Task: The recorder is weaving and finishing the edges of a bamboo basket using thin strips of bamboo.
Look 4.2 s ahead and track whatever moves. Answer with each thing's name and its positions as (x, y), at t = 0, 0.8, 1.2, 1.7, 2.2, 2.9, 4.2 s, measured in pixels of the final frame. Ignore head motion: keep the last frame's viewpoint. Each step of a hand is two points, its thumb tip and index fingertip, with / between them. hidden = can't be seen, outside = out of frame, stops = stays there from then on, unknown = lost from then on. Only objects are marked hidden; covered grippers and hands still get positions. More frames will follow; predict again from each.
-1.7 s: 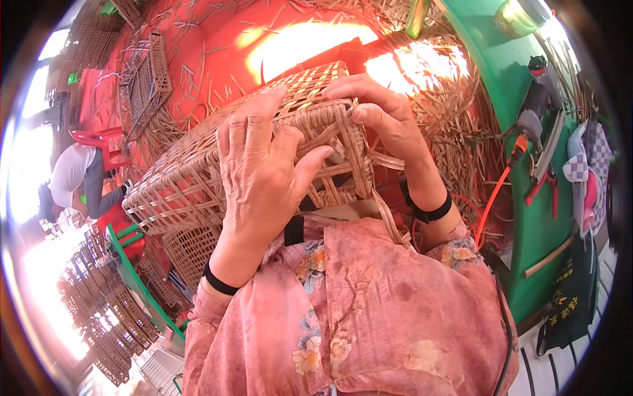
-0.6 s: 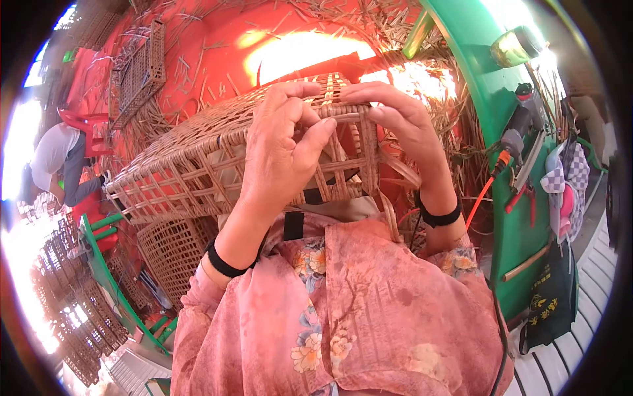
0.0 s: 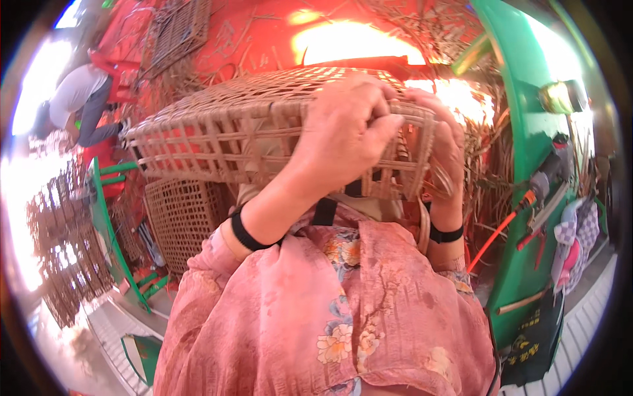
rectangular woven bamboo basket: (277, 129) (275, 129) (244, 133) (265, 144) (273, 140) (262, 147) (284, 149)
left hand: (393, 119)/(378, 119) (175, 107)/(165, 103) (148, 145)/(152, 144) (135, 153)/(146, 148) (132, 154)/(143, 152) (315, 124)/(316, 82) (308, 114)/(315, 88)
right hand: (442, 123)/(412, 100) (462, 117)/(451, 85) (466, 104)/(474, 81) (466, 90)/(470, 67) (434, 96)/(443, 59) (380, 104)/(381, 69) (421, 99)/(412, 72)

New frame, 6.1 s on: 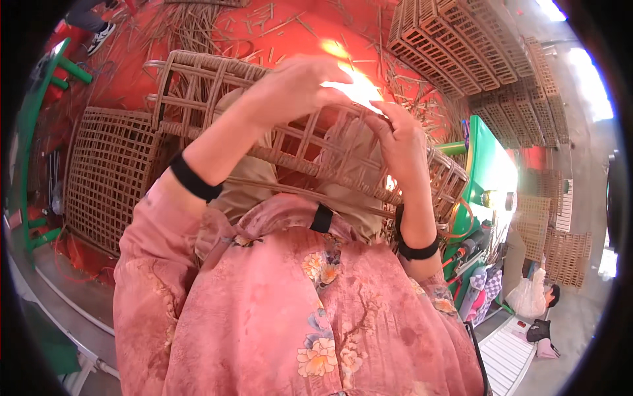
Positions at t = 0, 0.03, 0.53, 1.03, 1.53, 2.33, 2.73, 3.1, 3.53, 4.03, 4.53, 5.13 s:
rectangular woven bamboo basket: (316, 139) (315, 138) (306, 128) (307, 126) (304, 121) (308, 123) (294, 121) (290, 123) (292, 124) (289, 116) (295, 125) (335, 140)
long thin bamboo strip: hidden hidden hidden hidden hidden hidden hidden hidden hidden hidden (126, 41) (486, 228)
left hand: (339, 103)/(348, 89) (329, 98)/(339, 81) (286, 97)/(303, 76) (293, 87)/(307, 78) (254, 82)/(264, 57) (255, 68)/(261, 48) (208, 73)/(212, 51) (207, 72)/(215, 50) (221, 73)/(231, 54) (176, 40)/(184, 48) (195, 24)/(191, 19) (162, 28)/(160, 23)
right hand: (364, 117)/(369, 100) (363, 115)/(369, 96) (336, 107)/(326, 84) (338, 101)/(329, 84) (292, 94)/(292, 72) (294, 85)/(286, 68) (247, 77)/(246, 59) (243, 74)/(239, 59) (241, 73)/(236, 62) (223, 70)/(228, 58) (214, 69)/(218, 60) (336, 161)/(332, 145)

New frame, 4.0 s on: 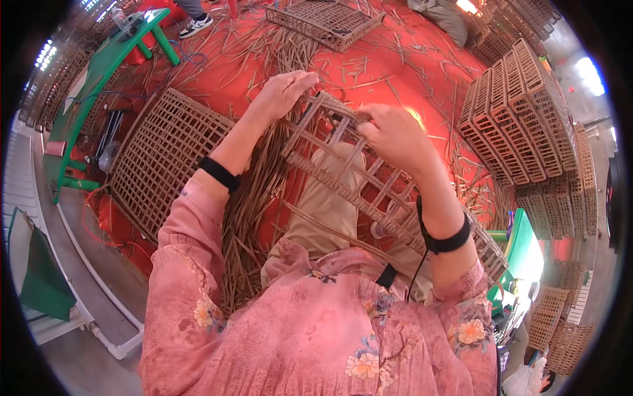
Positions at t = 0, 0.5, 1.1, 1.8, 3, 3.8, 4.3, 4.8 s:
rectangular woven bamboo basket: (376, 178) (378, 188) (410, 212) (410, 212) (410, 212) (432, 234) (446, 234) (446, 234)
long thin bamboo strip: hidden (258, 48) (515, 306) (525, 304) (507, 319) (484, 319) (504, 321) (517, 297)
left hand: (315, 76)/(311, 84) (331, 67)/(327, 59) (289, 52)/(286, 45) (472, 170)/(475, 158) (471, 316)/(459, 308) (442, 282)/(437, 279) (479, 310)/(473, 307) (431, 254)/(419, 257)
right hand: (356, 127)/(357, 115) (339, 118)/(343, 111) (439, 239)/(435, 225) (550, 318)/(556, 305) (491, 278)/(489, 274) (493, 273)/(496, 271) (507, 341)/(528, 319) (514, 297)/(518, 295)

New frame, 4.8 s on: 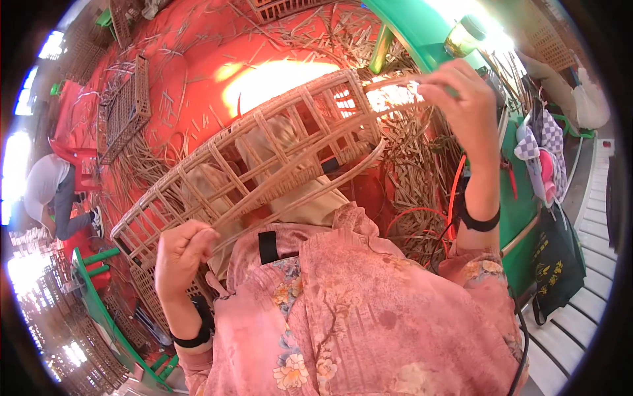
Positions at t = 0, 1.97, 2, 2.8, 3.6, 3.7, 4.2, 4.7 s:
rectangular woven bamboo basket: (252, 163) (252, 163) (252, 163) (244, 164) (240, 171) (242, 172) (237, 175) (234, 178)
long thin bamboo strip: (331, 137) (363, 99) (362, 99) (340, 109) (322, 114) (317, 116) (308, 121) (301, 136)
left hand: (214, 229)/(219, 237) (334, 117)/(328, 103) (333, 117)/(327, 103) (300, 139)/(293, 125) (257, 151)/(255, 143) (251, 156)/(247, 146) (229, 169)/(225, 159) (214, 178)/(207, 167)
right hand: (419, 85)/(423, 75) (392, 89)/(395, 94) (390, 90)/(393, 94) (369, 100)/(375, 101) (376, 102)/(381, 99) (371, 104)/(377, 100) (378, 104)/(382, 99) (362, 107)/(368, 101)

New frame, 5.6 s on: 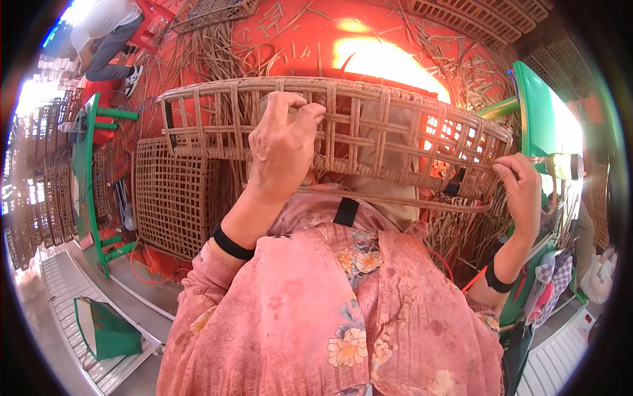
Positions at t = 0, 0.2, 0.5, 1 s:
rectangular woven bamboo basket: (336, 132) (334, 132) (333, 132) (313, 131)
long thin bamboo strip: (460, 153) (457, 154) (457, 153) (439, 147)
left hand: (315, 119)/(320, 109) (309, 118)/(313, 107) (301, 117)/(301, 100) (302, 113)/(299, 103)
right hand: (498, 167)/(501, 164) (496, 166)/(499, 164) (491, 163)/(495, 161) (488, 152)/(495, 138)

